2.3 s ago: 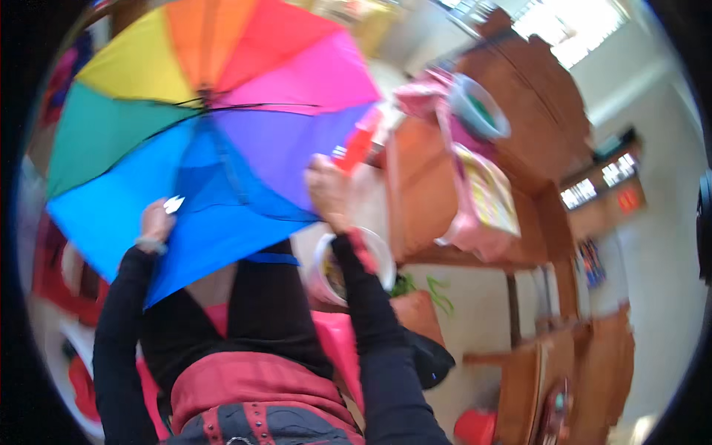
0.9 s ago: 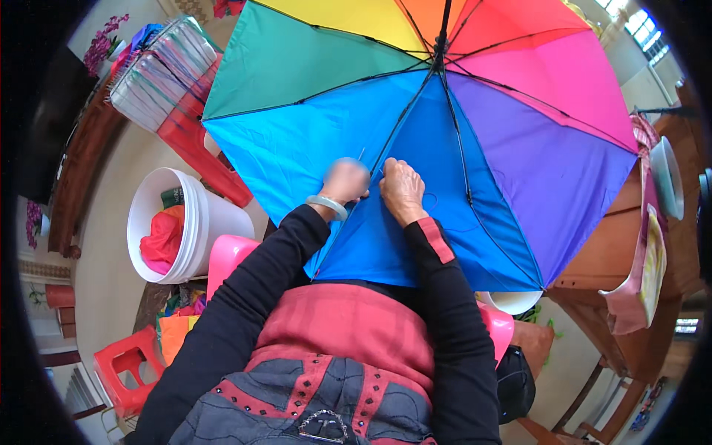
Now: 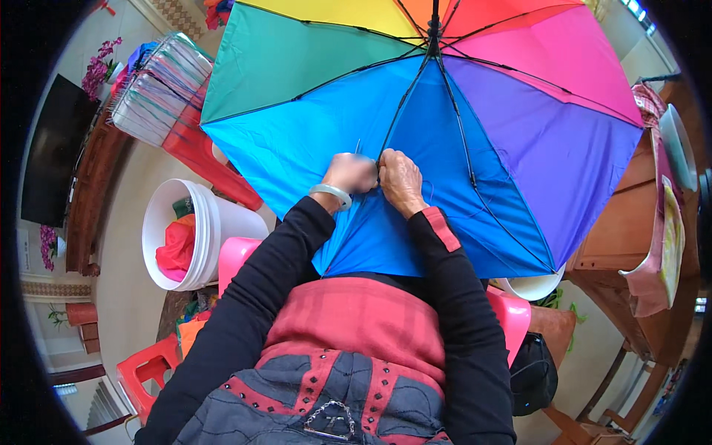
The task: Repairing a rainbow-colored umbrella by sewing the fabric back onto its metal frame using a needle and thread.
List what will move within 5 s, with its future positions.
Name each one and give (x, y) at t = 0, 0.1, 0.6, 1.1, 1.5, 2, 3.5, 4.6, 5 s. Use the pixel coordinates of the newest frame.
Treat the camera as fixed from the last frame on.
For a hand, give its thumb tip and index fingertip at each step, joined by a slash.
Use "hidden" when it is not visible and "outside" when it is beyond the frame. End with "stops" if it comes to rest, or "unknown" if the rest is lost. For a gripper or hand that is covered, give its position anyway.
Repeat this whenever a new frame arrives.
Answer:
needle with thread: (379, 164) (380, 163) (383, 168) (379, 163) (392, 158) (414, 151) (384, 171) stops
left hand: (373, 159)/(371, 169) (372, 159)/(372, 168) (366, 159)/(368, 167) (372, 160)/(373, 169) (379, 152)/(379, 166) (378, 160)/(375, 172) (360, 158)/(365, 168) stops
right hand: (387, 164)/(387, 165) (389, 163)/(389, 166) (391, 168)/(387, 169) (384, 163)/(382, 164) (651, 115)/(656, 124) (423, 146)/(418, 147) (392, 182)/(399, 170) stops

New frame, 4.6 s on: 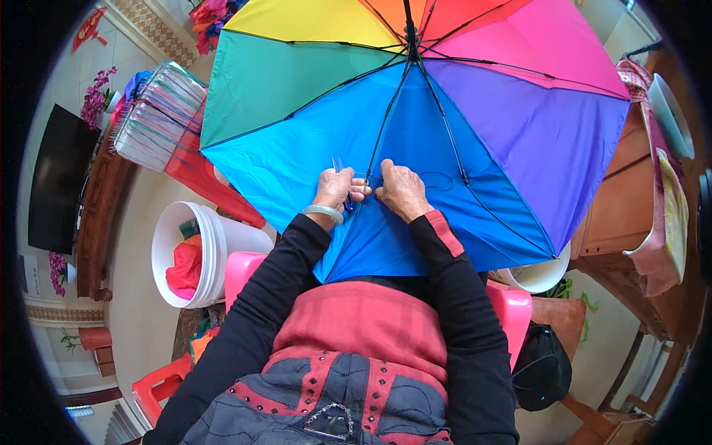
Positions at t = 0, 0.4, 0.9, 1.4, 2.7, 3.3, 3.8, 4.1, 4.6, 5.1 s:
rainbow umbrella: (413, 89) (412, 91) (412, 93) (414, 92) (410, 91) (402, 83) (404, 77) (397, 76) (395, 80) (397, 83)
small thread snips: (339, 176) (340, 175) (339, 174) (343, 174) (351, 172) (351, 169) (351, 156) (346, 145) (352, 152) (358, 154)
needle with thread: (376, 181) (376, 181) (374, 182) (375, 179) (376, 176) (467, 102) (637, 106) (575, 88) (470, 91) (378, 163)
left hand: (352, 168)/(357, 177) (353, 168)/(357, 176) (353, 170)/(356, 178) (357, 170)/(358, 177) (367, 170)/(366, 179) (371, 172)/(371, 178) (368, 166)/(362, 167) (361, 152)/(360, 161) (368, 158)/(366, 170) (373, 160)/(367, 174)
right hand: (383, 189)/(391, 176) (383, 188)/(391, 176) (384, 187)/(391, 176) (386, 182)/(389, 176) (387, 175)/(383, 179) (502, 80)/(495, 84) (664, 102)/(658, 97) (596, 68)/(590, 65) (473, 90)/(474, 80) (383, 157)/(389, 160)

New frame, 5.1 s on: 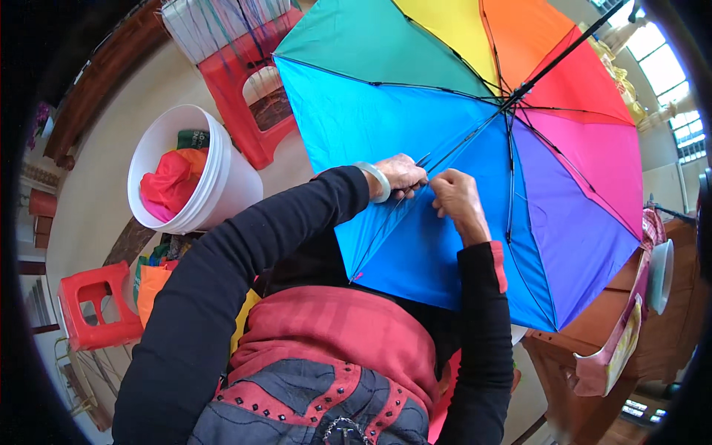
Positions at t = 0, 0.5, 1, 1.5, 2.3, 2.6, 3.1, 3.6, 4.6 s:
rainbow umbrella: (493, 128) (494, 132) (491, 135) (497, 140) (494, 121) (517, 144) (503, 125) stops
small thread snips: (418, 165) (420, 168) (417, 169) (407, 157) (389, 137) (429, 170) (427, 149) (429, 155) (416, 144)
needle with thread: (431, 182) (441, 186) (465, 179) hidden hidden hidden hidden hidden (547, 189)
left hand: (429, 178)/(417, 187) (431, 183)/(418, 190) (426, 186)/(417, 190) (405, 157)/(393, 163) (398, 152)/(401, 147) (426, 180)/(430, 176) (434, 164)/(428, 166) (440, 169)/(436, 168) (422, 156)/(414, 159)
right hand: (439, 181)/(441, 186) (451, 185)/(451, 191) (470, 187)/(473, 191) (416, 166)/(416, 166) (434, 151)/(430, 158) (557, 197)/(559, 205) (670, 240)/(666, 239) (678, 238)/(678, 230) (563, 188)/(560, 189)

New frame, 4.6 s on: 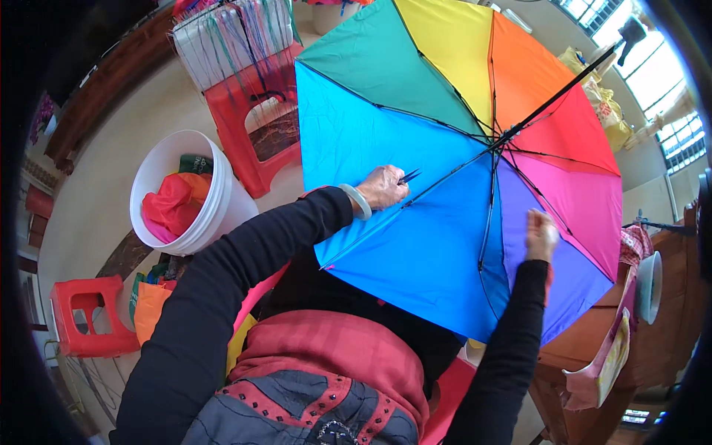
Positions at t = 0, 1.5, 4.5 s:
small thread snips: (405, 179) (391, 154) (390, 167)
needle with thread: (531, 216) (421, 212) hidden
left hand: (410, 191)/(403, 194) (407, 163)/(404, 168) (392, 175)/(387, 175)
right hand: (546, 214)/(543, 215) (426, 221)/(424, 216) unknown

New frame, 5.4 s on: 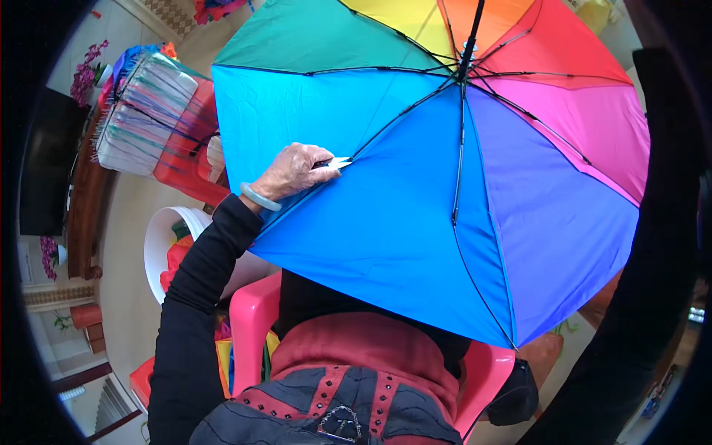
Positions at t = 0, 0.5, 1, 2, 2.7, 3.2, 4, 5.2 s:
rainbow umbrella: (451, 117) (449, 113) (458, 95) (447, 71) (434, 95) (436, 104) (439, 119) (439, 116)
small thread snips: (335, 164) (335, 163) (338, 165) (389, 155) (387, 175) (387, 185) (364, 188) (352, 192)
needle with thread: hidden hidden hidden (564, 214) (573, 229) (562, 151) (390, 197) (399, 206)
left hand: (337, 175)/(329, 166) (339, 172)/(334, 162) (335, 174)/(329, 163) (377, 162)/(371, 164) (385, 199)/(380, 197) (388, 204)/(384, 207) (377, 199)/(377, 211) (370, 196)/(373, 204)

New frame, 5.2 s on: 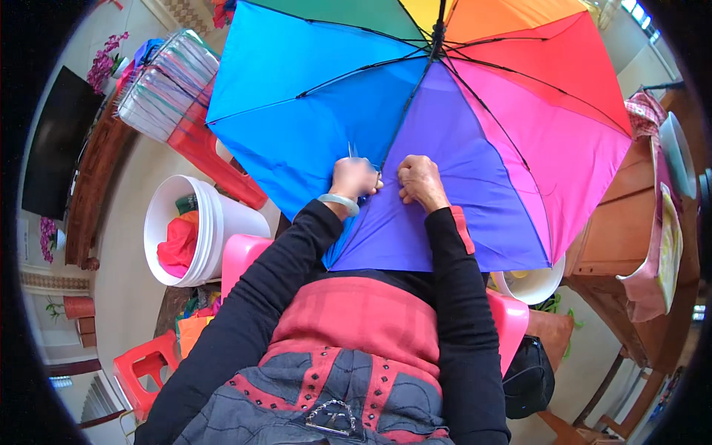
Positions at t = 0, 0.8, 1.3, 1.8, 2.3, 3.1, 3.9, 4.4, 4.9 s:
small thread snips: (353, 157) (354, 159) (358, 159) stops
needle with thread: (396, 171) (385, 170) (382, 167) (475, 106) (480, 123) (384, 166) stops
left hand: (369, 161)/(372, 169) (369, 159)/(370, 167) (372, 159)/(372, 167) (374, 156)/(376, 169) (386, 168)/(379, 178) (377, 161)/(376, 172) (377, 162)/(376, 170) unknown
right hand: (402, 171)/(397, 175) (393, 171)/(387, 170) (394, 171)/(387, 171) (498, 96)/(491, 100) (489, 119)/(485, 118) (393, 169)/(395, 169) (397, 169)/(399, 167) (392, 168)/(396, 168) (392, 161)/(395, 162)

